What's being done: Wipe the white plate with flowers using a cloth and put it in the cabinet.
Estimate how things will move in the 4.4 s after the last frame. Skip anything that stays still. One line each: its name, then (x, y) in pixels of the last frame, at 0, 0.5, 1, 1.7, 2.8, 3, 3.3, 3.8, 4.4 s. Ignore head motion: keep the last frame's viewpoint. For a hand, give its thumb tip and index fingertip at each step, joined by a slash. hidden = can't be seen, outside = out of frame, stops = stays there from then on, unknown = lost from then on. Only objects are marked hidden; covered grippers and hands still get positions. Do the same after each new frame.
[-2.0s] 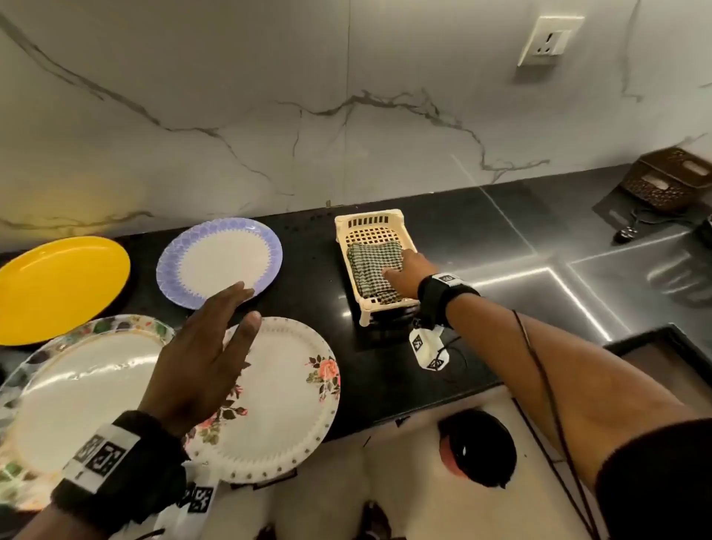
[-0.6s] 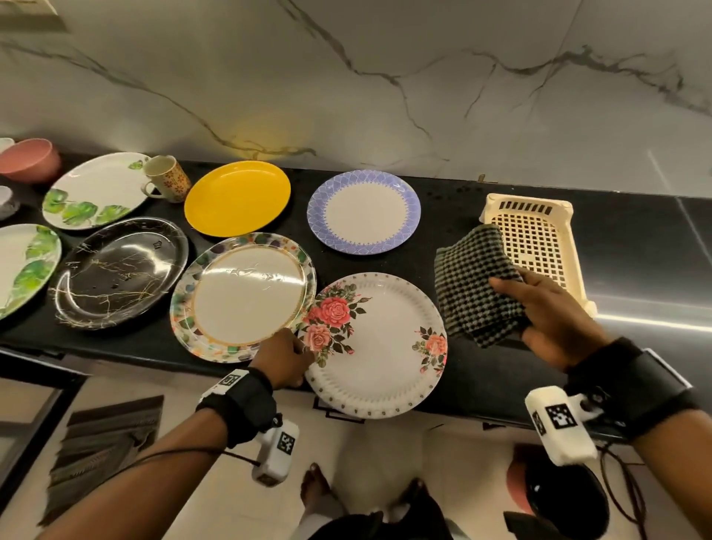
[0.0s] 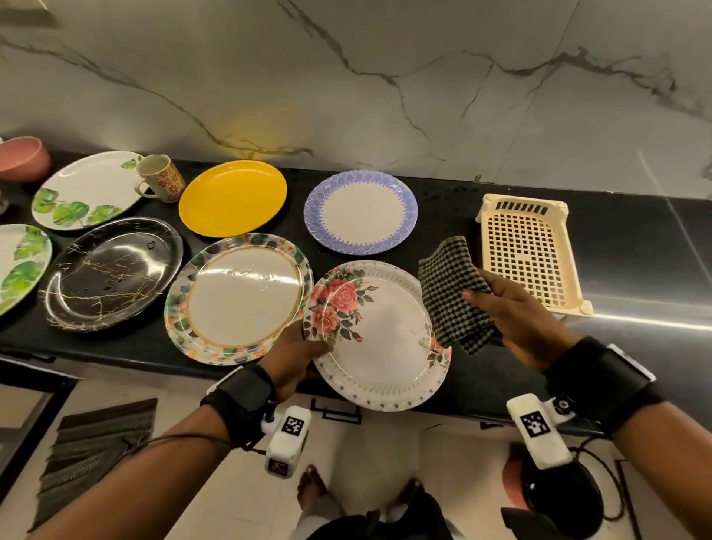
green checkered cloth: (455, 294) (383, 264) (411, 278) (417, 246) (394, 227) (344, 238) (335, 264) (403, 313) (392, 273)
white plate with red roses: (377, 335) (389, 305) (373, 292) (386, 306) (385, 301) (382, 290) (381, 284) (363, 274) (368, 277)
left hand: (330, 350)/(334, 332) (337, 311)/(338, 283) (322, 300)/(325, 272) (329, 296)/(335, 271) (337, 298)/(345, 268) (336, 293)/(339, 252) (301, 260)/(346, 254) (309, 256)/(321, 250) (312, 254)/(324, 246)
right hand: (468, 293)/(450, 278) (384, 296)/(370, 261) (412, 322)/(397, 278) (414, 294)/(401, 250) (377, 268)/(378, 223) (340, 292)/(327, 243) (344, 315)/(322, 269) (424, 373)/(394, 323) (381, 339)/(378, 273)

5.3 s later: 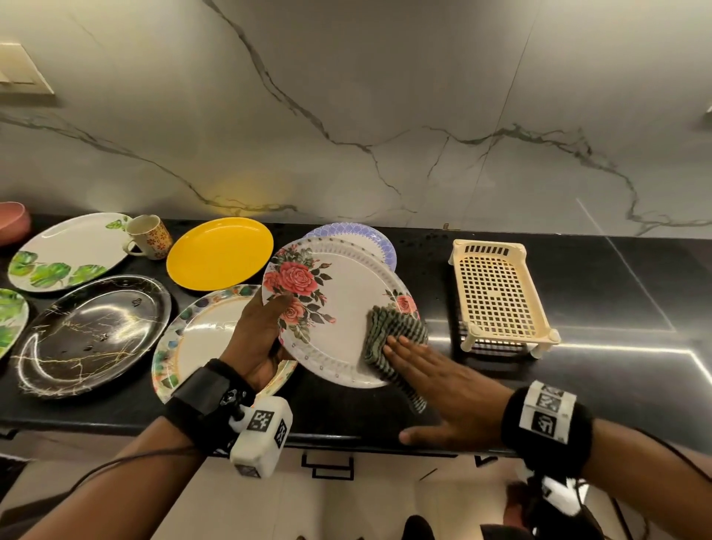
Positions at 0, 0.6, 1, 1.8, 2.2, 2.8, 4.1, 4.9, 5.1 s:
green checkered cloth: (395, 347) (367, 340) (441, 263) (391, 241) (360, 250) (344, 271) (360, 322) (407, 254) (411, 277)
white plate with red roses: (342, 313) (358, 303) (377, 295) (374, 329) (372, 334) (374, 334) (355, 313) (351, 302) (336, 280)
left hand: (293, 294)/(301, 280) (309, 295)/(317, 281) (287, 268)/(298, 274) (306, 287)/(323, 276) (304, 290)/(321, 282) (299, 289)/(318, 280) (283, 273)/(298, 263) (279, 266)/(293, 254) (265, 254)/(276, 241)
right hand: (397, 433)/(385, 344) (386, 373)/(360, 340) (434, 288)/(426, 255) (393, 276)/(377, 231) (371, 288)/(345, 247) (342, 315)/(318, 277) (389, 369)/(346, 338) (416, 287)/(402, 242) (416, 312)/(407, 269)

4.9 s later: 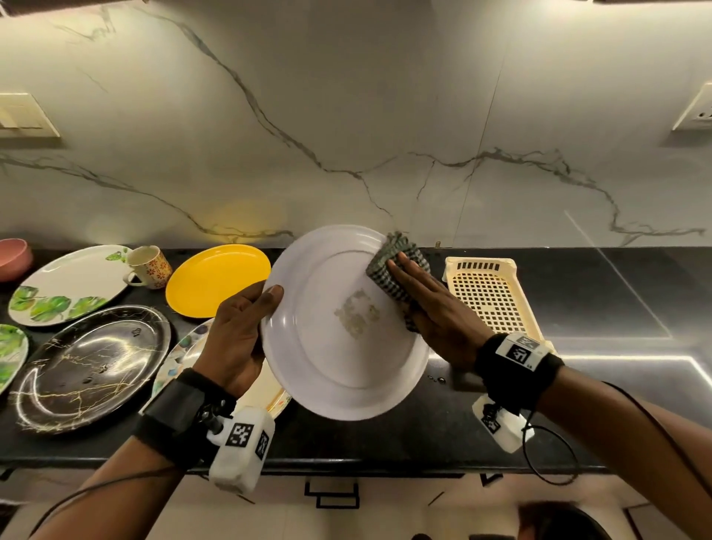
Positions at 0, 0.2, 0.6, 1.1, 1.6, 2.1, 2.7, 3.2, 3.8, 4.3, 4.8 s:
green checkered cloth: (398, 274) (404, 296) (370, 348) (380, 372) (495, 307) (490, 335) (513, 347) stops
white plate with red roses: (347, 322) (332, 301) (325, 274) (337, 287) (368, 323) (402, 328) (389, 386) (400, 422) (400, 428) (277, 429) (277, 429)
left hand: (276, 290)/(289, 278) (263, 279)/(273, 267) (257, 262)/(265, 254) (276, 271)/(289, 264) (332, 308)/(345, 307) (364, 338)/(371, 332) (364, 454)/(391, 424) (313, 437)/(295, 422) (327, 444)/(321, 430) (234, 423)/(228, 419) outside
right hand: (409, 306)/(393, 263) (410, 329)/(399, 288) (386, 384)/(358, 343) (379, 378)/(361, 356) (510, 317)/(496, 305) (481, 347)/(478, 326) (443, 376)/(430, 382) (454, 423)/(444, 418) (447, 434)/(470, 440) (349, 398)/(376, 411) outside

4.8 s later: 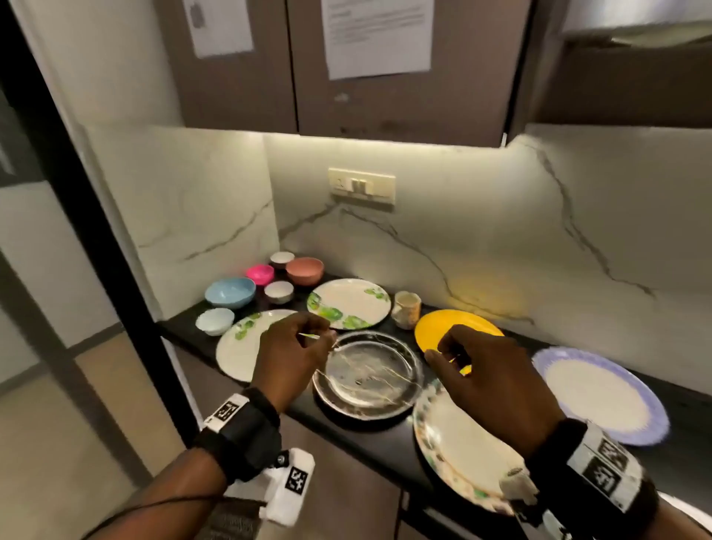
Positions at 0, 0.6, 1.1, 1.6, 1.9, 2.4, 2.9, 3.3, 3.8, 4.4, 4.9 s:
brown cabinet door with text sheet: (406, 39) (406, 39) (406, 39) outside outside outside outside outside stops
brown cabinet door with QR code sheet: (228, 45) (228, 45) (228, 45) (228, 45) (228, 45) (228, 45) (228, 45) (228, 45) (228, 45) outside outside
left hand: (335, 333)/(329, 329) (268, 201)/(264, 192) (277, 151)/(274, 135) (272, 152)/(270, 137) (265, 153)/(263, 133) (294, 158)/(292, 134) (309, 176)/(309, 148) (304, 168)/(304, 143) (288, 150)/(295, 108) (272, 139)/(279, 122) (149, 141)/(147, 128)
right hand: (430, 353)/(447, 366) (319, 201)/(323, 181) (318, 153)/(308, 118) (336, 137)/(308, 105) (315, 147)/(280, 104) (293, 169)/(277, 98) (401, 189)/(453, 120) (397, 262)/(407, 241) (267, 175)/(273, 150) (253, 163)/(261, 149) (198, 168)/(204, 154)

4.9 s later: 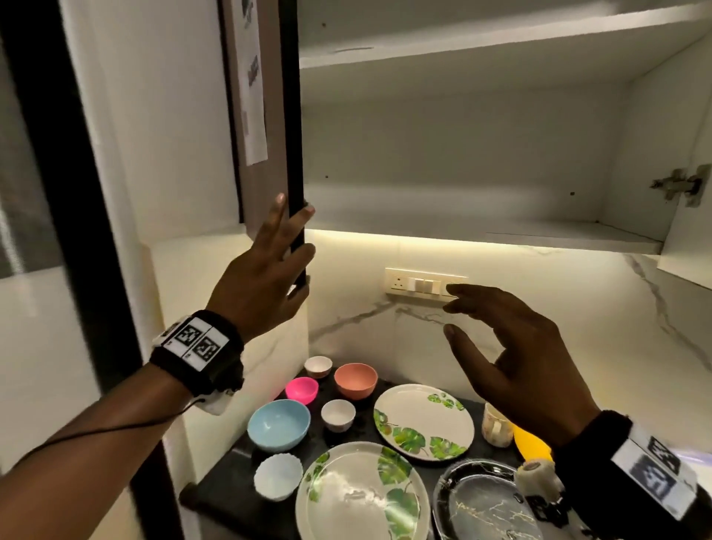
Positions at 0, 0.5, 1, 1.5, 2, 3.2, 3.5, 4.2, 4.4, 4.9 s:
white plate with red roses: outside outside outside outside outside outside outside outside outside (657, 507)
brown cabinet door with QR code sheet: (265, 89) (155, 96) (181, 150) stops
left hand: (304, 277)/(304, 262) (143, 282)/(138, 255) (104, 294)/(120, 262) (302, 378)/(311, 361) outside outside outside outside outside outside/(561, 521)
right hand: (451, 330)/(448, 309) (367, 327)/(365, 302) (306, 325)/(305, 304) (432, 419)/(432, 399) outside outside outside outside outside outside

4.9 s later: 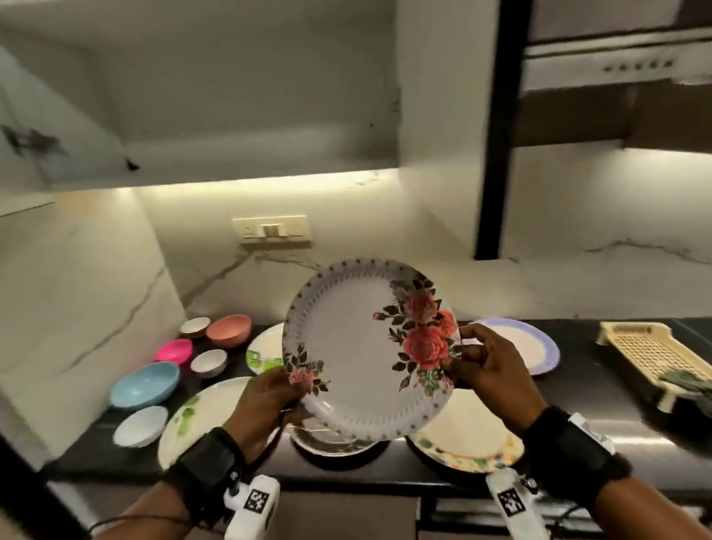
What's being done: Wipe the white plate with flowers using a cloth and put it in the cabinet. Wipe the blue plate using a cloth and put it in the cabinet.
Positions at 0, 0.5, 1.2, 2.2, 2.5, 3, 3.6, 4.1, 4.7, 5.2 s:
white plate with red roses: (370, 349) (202, 278) (109, 164) (128, 174) (132, 172) (129, 169) (124, 168) (94, 169) hidden hidden
left hand: (309, 387)/(311, 377) (111, 301)/(107, 283) (26, 185)/(34, 160) (83, 196)/(89, 177) (107, 194)/(106, 176) (105, 173)/(107, 182) (107, 176)/(106, 182) (110, 173)/(120, 172) (242, 323)/(259, 317) (526, 475)/(532, 442)
right hand: (448, 362)/(448, 345) (268, 288)/(261, 279) (190, 158)/(172, 144) (187, 192)/(166, 182) (175, 182)/(163, 178) (138, 170)/(156, 176) (127, 168)/(150, 169) (121, 186)/(138, 176) (278, 354)/(297, 331) outside/(621, 538)

